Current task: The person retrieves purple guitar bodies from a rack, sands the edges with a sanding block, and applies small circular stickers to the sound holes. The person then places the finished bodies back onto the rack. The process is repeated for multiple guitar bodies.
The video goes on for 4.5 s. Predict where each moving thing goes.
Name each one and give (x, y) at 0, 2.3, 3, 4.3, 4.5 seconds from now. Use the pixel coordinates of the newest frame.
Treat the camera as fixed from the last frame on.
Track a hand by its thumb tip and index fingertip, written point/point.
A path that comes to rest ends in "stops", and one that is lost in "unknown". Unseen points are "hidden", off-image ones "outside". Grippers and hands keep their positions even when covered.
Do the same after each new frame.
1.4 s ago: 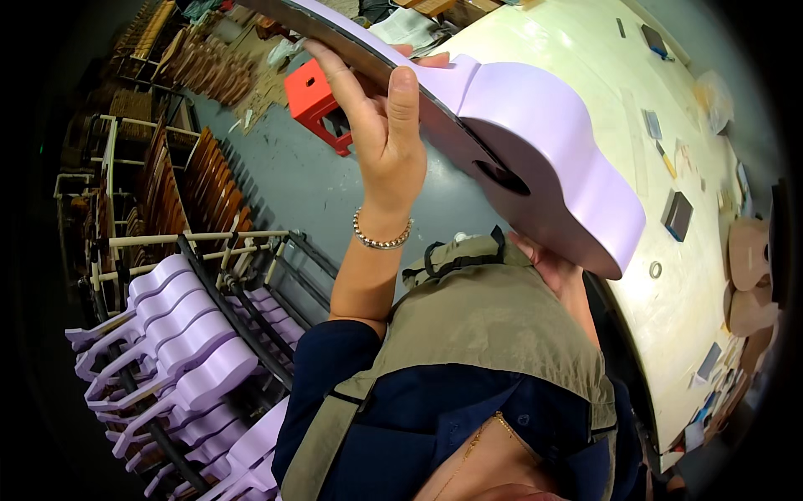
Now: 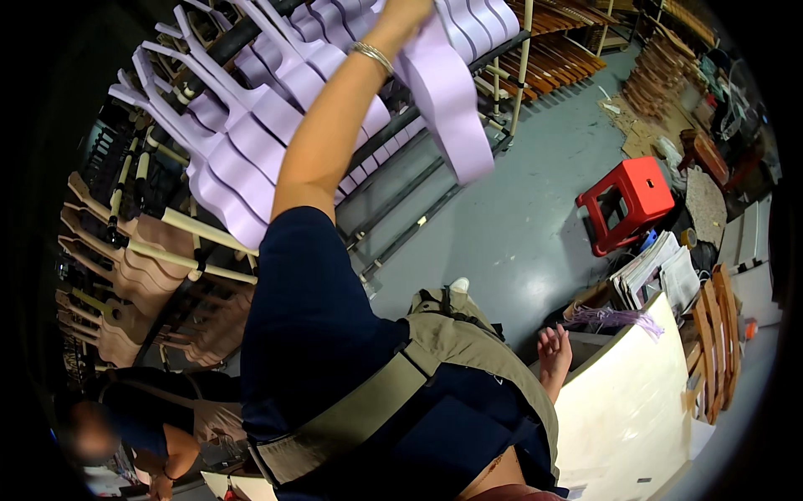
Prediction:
purple ukulele: (442, 94) (410, 234) hidden hidden hidden
purple ukulele: hidden (573, 444) (589, 475) outside outside
translucent plastic fretboard cover: hidden (592, 294) (652, 352) hidden hidden
left hand: outside (642, 202)/(640, 219) (672, 340)/(671, 338) (620, 468)/(645, 460) (635, 450)/(653, 447)
right hand: (569, 331)/(559, 325) (536, 450)/(548, 426) (505, 495)/(533, 468) (495, 468)/(501, 476) (497, 462)/(502, 467)

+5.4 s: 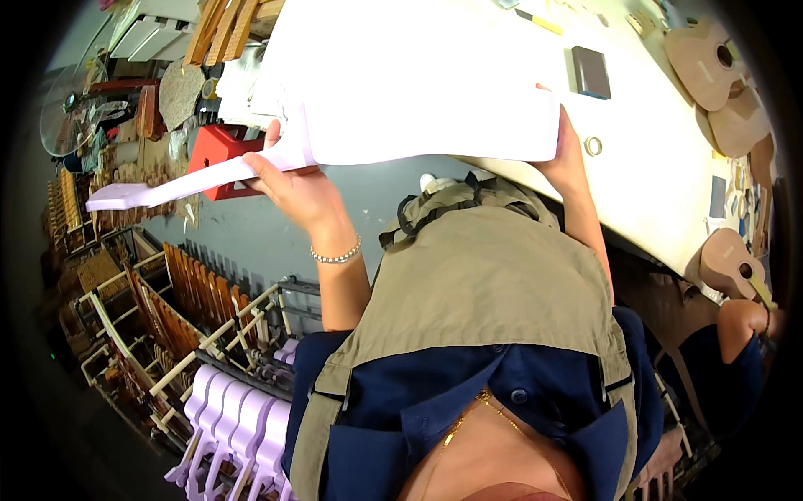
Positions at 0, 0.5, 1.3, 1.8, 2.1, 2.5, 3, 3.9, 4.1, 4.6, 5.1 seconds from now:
purple ukulele: (408, 123) (389, 134) (401, 119) (436, 125) (483, 101) (514, 90) (428, 92) (467, 106) (456, 108) (501, 122) (505, 106)
left hand: (243, 164)/(253, 137) (277, 170)/(295, 148) (283, 143)/(298, 123) (289, 101)/(267, 86) (378, 72)/(350, 11) (489, 54)/(477, 12) (289, 81)/(297, 67) (324, 82)/(334, 64) (316, 99)/(344, 69) (398, 93)/(422, 67) (327, 76)/(360, 37)
right hand: (509, 146)/(539, 88) (486, 180)/(520, 81) (518, 157)/(533, 84) (511, 153)/(558, 90) (530, 142)/(567, 83) (517, 136)/(565, 74) (582, 133)/(539, 103) (582, 137)/(547, 113) (545, 160)/(551, 136) (560, 167)/(562, 131) (587, 129)/(559, 111)

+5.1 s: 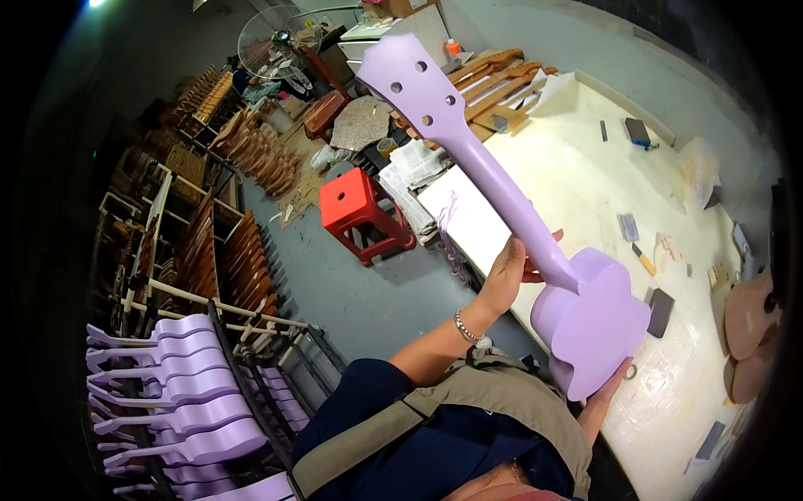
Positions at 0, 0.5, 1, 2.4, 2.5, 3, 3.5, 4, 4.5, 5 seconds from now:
purple ukulele: (587, 313) (553, 290) (478, 256) (580, 270) (590, 269) (600, 270) (599, 265) (577, 346) (582, 349) (579, 339)
yellow-handled blade: (644, 258) (644, 258) (644, 258) (644, 258) (644, 258) (644, 258) (644, 258) (644, 258) (644, 258) (614, 266)
purple masking tape strip: hidden hidden hidden (552, 246) (535, 279) (366, 202) (321, 217) (444, 206) hidden hidden
translucent plastic fretboard cover: hidden (503, 192) (481, 160) hidden hidden hidden hidden hidden hidden hidden
left hand: (515, 235)/(538, 220) (530, 212)/(532, 198) (510, 182)/(500, 170) (520, 253)/(513, 259) (468, 303)/(462, 308) (296, 217)/(296, 218) (350, 268)/(353, 260) (450, 204)/(443, 194) (567, 270)/(571, 275) (559, 264)/(574, 274)
right hand: (632, 355)/(619, 335) (615, 339)/(582, 336) (621, 318)/(583, 306) (620, 190)/(612, 148) (621, 163)/(632, 143) (665, 198)/(644, 181) (644, 218)/(691, 198) (567, 276)/(569, 251) (635, 263)/(642, 251) (605, 269)/(619, 261)

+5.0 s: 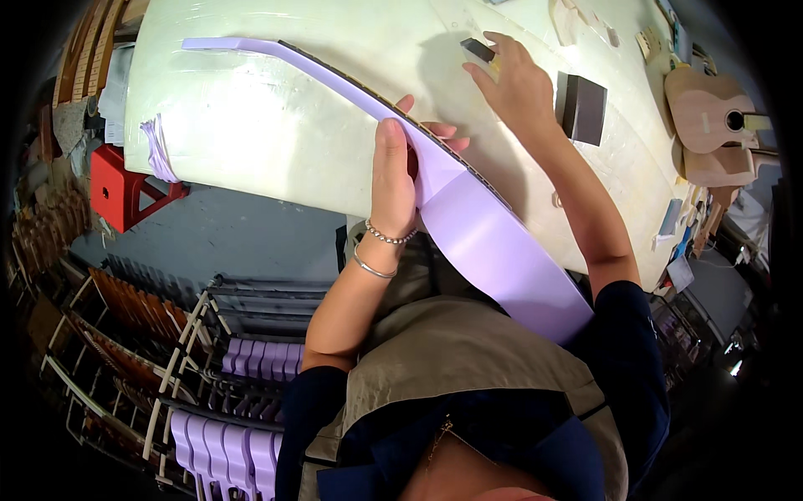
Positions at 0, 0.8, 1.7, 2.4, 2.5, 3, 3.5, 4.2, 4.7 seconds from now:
yellow-handled blade: (487, 55) (472, 132) (444, 137) (477, 166) (460, 154) (478, 170) (472, 166) (513, 162) (533, 153)
translucent plastic fretboard cover: hidden (421, 118) (423, 112) (427, 120) (427, 121) (426, 121) (424, 122) (412, 129) (439, 112)
left hand: (380, 119)/(414, 100) (404, 93)/(413, 101) (403, 93)/(416, 108) (399, 95)/(413, 104) (401, 94)/(415, 102) (399, 96)/(414, 101) (397, 95)/(416, 106) (388, 95)/(409, 109) (458, 162)/(399, 110)
right hand: (471, 64)/(491, 41) (484, 137)/(474, 130) (486, 133)/(465, 124) (511, 160)/(506, 152) (502, 154)/(501, 146) (511, 161)/(506, 153) (508, 161)/(502, 154) (508, 176)/(487, 160) (501, 175)/(493, 148)

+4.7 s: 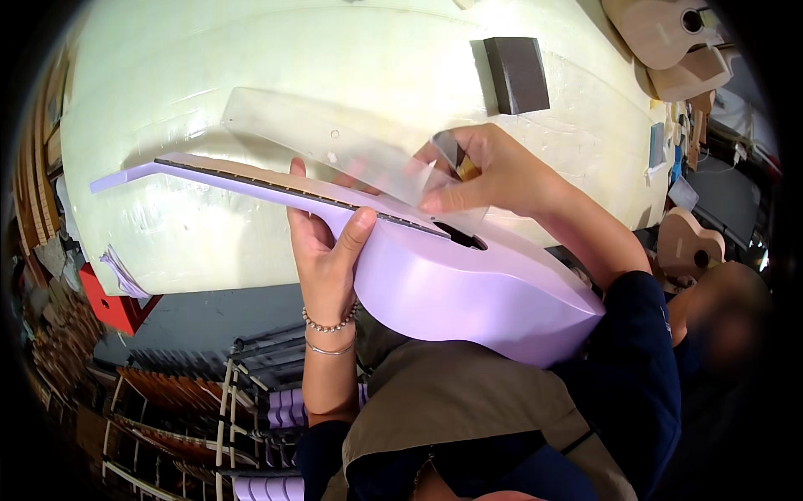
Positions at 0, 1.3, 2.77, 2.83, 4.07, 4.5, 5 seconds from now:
purple ukulele: (439, 278) (424, 276) (422, 256) (424, 257) (148, 170) (145, 197) (140, 201)
dark sanding block with blue end: (517, 75) (389, 186) (161, 158) (168, 177) (488, 195) (467, 197) (344, 151)
yellow-handled blade: (459, 159) (414, 101) stops
translucent plastic fretboard cover: (345, 148) hidden (338, 122) (338, 122) hidden hidden hidden
left hand: (371, 209)/(303, 165) (293, 198)/(308, 156) (329, 187)/(351, 172) (333, 191)/(356, 179) (278, 145)/(290, 130) (110, 149)/(117, 88) (92, 147)/(119, 125)
right hand: (425, 203)/(416, 167) (398, 196)/(378, 142) (149, 133)/(178, 97) (163, 144)/(191, 104) (473, 181)/(463, 141) (453, 203)/(447, 161) (330, 164)/(333, 107)

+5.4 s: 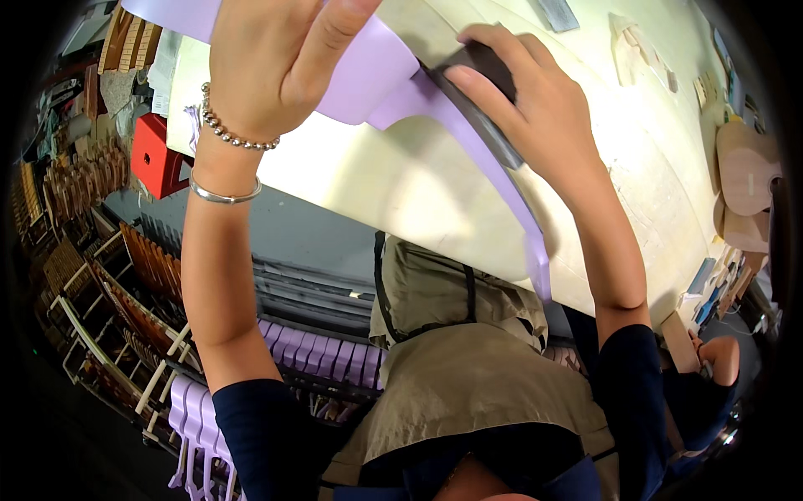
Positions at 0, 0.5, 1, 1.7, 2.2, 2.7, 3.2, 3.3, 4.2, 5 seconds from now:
purple ukulele: (345, 69) (354, 64) (347, 74) (348, 88) (354, 85) (359, 81) (363, 78) (366, 79) (303, 443) (297, 455)
dark sanding block with blue end: (477, 98) (635, 152) (639, 136) (639, 136) (639, 136) (639, 136) (639, 136) (639, 136) hidden hidden
yellow-handled blade: (565, 140) (565, 140) (569, 87) (427, 67) (429, 67) (441, 83) (547, 95) hidden hidden hidden
right hand: (454, 75)/(473, 41) (628, 134)/(635, 110) (568, 88)/(570, 84) (456, 64)/(440, 57) (459, 66)/(445, 60) (465, 77)/(451, 71) (547, 107)/(528, 76) (543, 130)/(531, 78) (276, 274)/(287, 262) (257, 308)/(263, 285)

